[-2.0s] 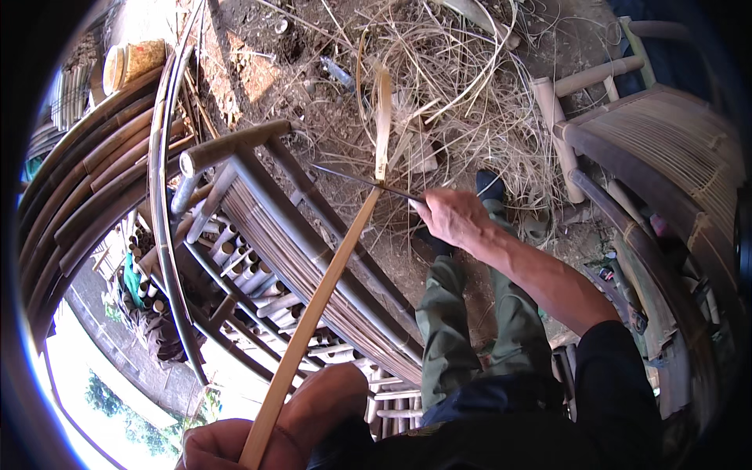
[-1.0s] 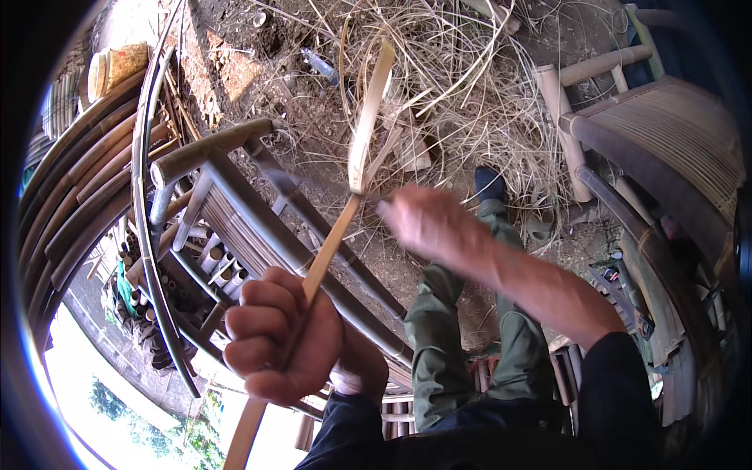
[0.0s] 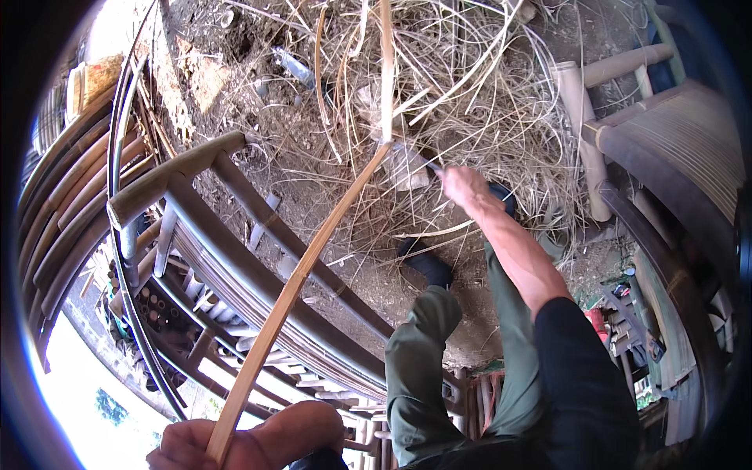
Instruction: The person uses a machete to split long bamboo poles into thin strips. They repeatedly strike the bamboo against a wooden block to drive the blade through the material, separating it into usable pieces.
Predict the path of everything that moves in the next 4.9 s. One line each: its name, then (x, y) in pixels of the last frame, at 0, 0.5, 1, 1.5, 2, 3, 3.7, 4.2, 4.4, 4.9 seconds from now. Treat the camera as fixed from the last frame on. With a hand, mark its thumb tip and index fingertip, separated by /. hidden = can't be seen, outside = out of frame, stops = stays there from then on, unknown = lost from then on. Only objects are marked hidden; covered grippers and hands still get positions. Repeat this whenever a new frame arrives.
machete: (417, 159) (436, 161) hidden hidden outside hidden hidden outside outside hidden
thin bamboo strip: (291, 288) outside outside outside outside outside outside outside outside outside
right hand: (439, 179)/(451, 187) (448, 217)/(460, 217) unknown

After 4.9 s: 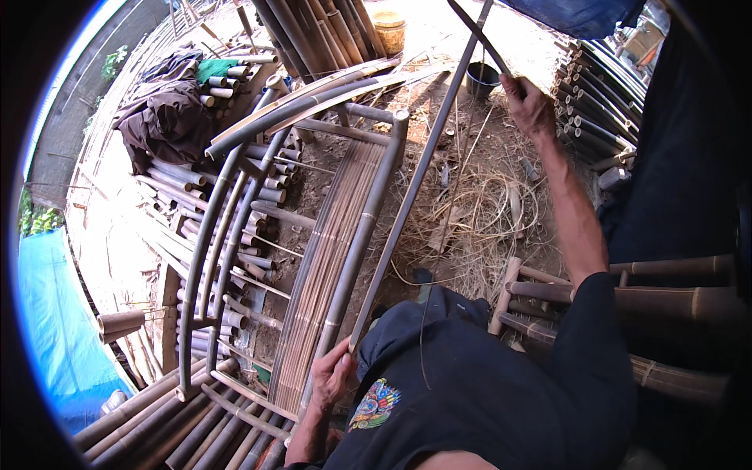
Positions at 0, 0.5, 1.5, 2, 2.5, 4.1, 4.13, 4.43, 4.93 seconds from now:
machete: (488, 47) (416, 68) (471, 44) (467, 92) (402, 210) (442, 181) (443, 186) (451, 156) (532, 99)
thin bamboo strip: (414, 188) (393, 150) (395, 178) (367, 177) (404, 181) (450, 157) (450, 157) (456, 178) (458, 191)
left hand: (346, 354)/(351, 336) (373, 169)/(388, 148) (342, 318)/(345, 302) (354, 249)/(357, 246) (393, 226)/(391, 224) (436, 192)/(435, 191) (436, 195)/(436, 196) (446, 228)/(443, 225) (403, 355)/(401, 344)
right hand: (498, 82)/(509, 99) (450, 121)/(459, 115) (486, 71)/(497, 87) (491, 122)/(498, 137) (433, 202)/(445, 197) (465, 190)/(471, 181) (464, 199)/(470, 185) (475, 169)/(479, 169) (534, 98)/(536, 116)

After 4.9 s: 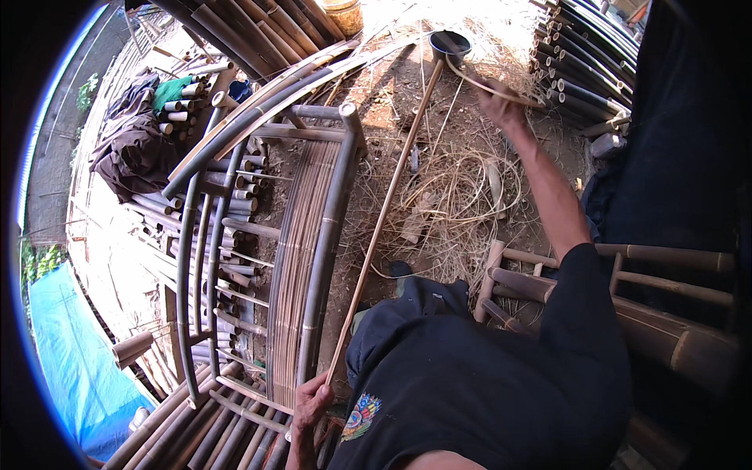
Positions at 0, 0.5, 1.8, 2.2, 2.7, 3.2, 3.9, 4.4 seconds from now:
machete: (476, 80) (359, 183) (367, 160) (360, 61) (283, 82) (256, 107) (291, 152) (306, 167)
thin bamboo strip: (385, 209) (357, 207) (231, 322) (277, 299) (284, 293) (281, 298) (297, 244) (303, 256)
left hand: (325, 388)/(332, 372) (343, 281)/(355, 272) (143, 378)/(147, 361) (231, 348)/(231, 336) (252, 334)/(254, 333) (255, 345)/(259, 350) (264, 241)/(270, 254) (275, 241)/(278, 250)
right hand: (475, 80)/(486, 99) (384, 199)/(403, 184) (363, 163)/(368, 172) (339, 62)/(358, 66) (275, 95)/(284, 93) (250, 119)/(259, 119) (306, 166)/(301, 151) (322, 175)/(312, 165)

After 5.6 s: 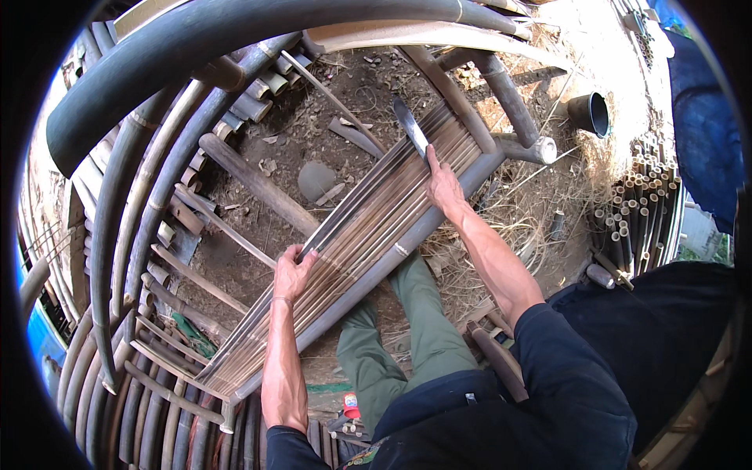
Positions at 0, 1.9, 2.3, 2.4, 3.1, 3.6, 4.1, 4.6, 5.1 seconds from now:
machete: (418, 139) (206, 365) (209, 366) (233, 355) (474, 339) (513, 297) (575, 168) (552, 337) (493, 408)
thin bamboo strip: (315, 241) (297, 218) stops
wide split bamboo length: (441, 35) (441, 35) (441, 35) (441, 35) (441, 35) (520, 60) (685, 236) hidden outside
left hand: (315, 255)/(304, 251) (228, 336)/(223, 323) (255, 363)/(246, 351) (273, 375)/(266, 369) (213, 175)/(220, 165) (324, 61)/(316, 66) unknown
right hand: (435, 178)/(434, 146) (212, 373)/(204, 364) (235, 384)/(217, 367) (265, 377)/(246, 357) (462, 350)/(476, 336) (504, 333)/(524, 308) (562, 218)/(576, 201) (525, 379)/(563, 339) (471, 429)/(475, 420)

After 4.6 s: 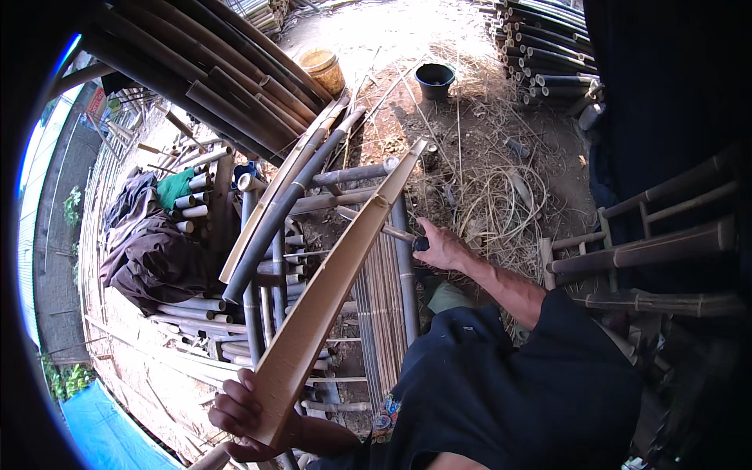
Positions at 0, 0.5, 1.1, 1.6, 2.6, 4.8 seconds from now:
machete: (390, 231) (462, 286) (646, 357) (614, 410) (638, 380) (505, 239)
wide split bamboo length: (347, 253) (409, 310) (555, 273) (540, 320) (553, 269) (544, 113)
left hand: (232, 443)/(244, 428) (408, 463)/(377, 456) (618, 385)/(634, 386) (596, 401)/(605, 403) unknown
right hand: (418, 255)/(424, 220) (478, 313)/(486, 307) (616, 413)/(621, 391) (605, 433)/(610, 412) (634, 396)/(633, 372) (505, 246)/(509, 255)

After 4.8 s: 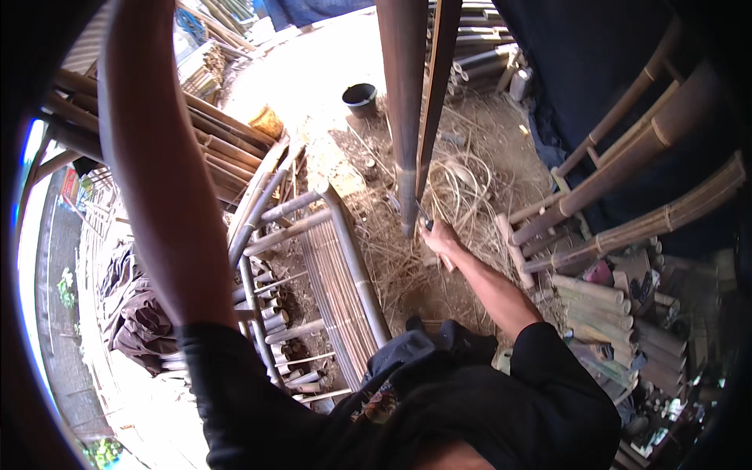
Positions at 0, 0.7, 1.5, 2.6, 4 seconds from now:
machete: (427, 220) (479, 240) (472, 267) (510, 268) (533, 118)
wide split bamboo length: (405, 94) (461, 170) (493, 158) (447, 171) (335, 235)
narrow split bamboo length: (437, 88) (478, 168) (474, 157) (443, 168) (511, 143)
left hand: outside (473, 126)/(466, 123) (446, 101)/(448, 101) (430, 143)/(421, 130) (179, 257)/(231, 223)
right hand: (428, 226)/(436, 234) (481, 253)/(491, 250) (471, 269)/(474, 265) (518, 292)/(519, 295) (524, 135)/(510, 139)

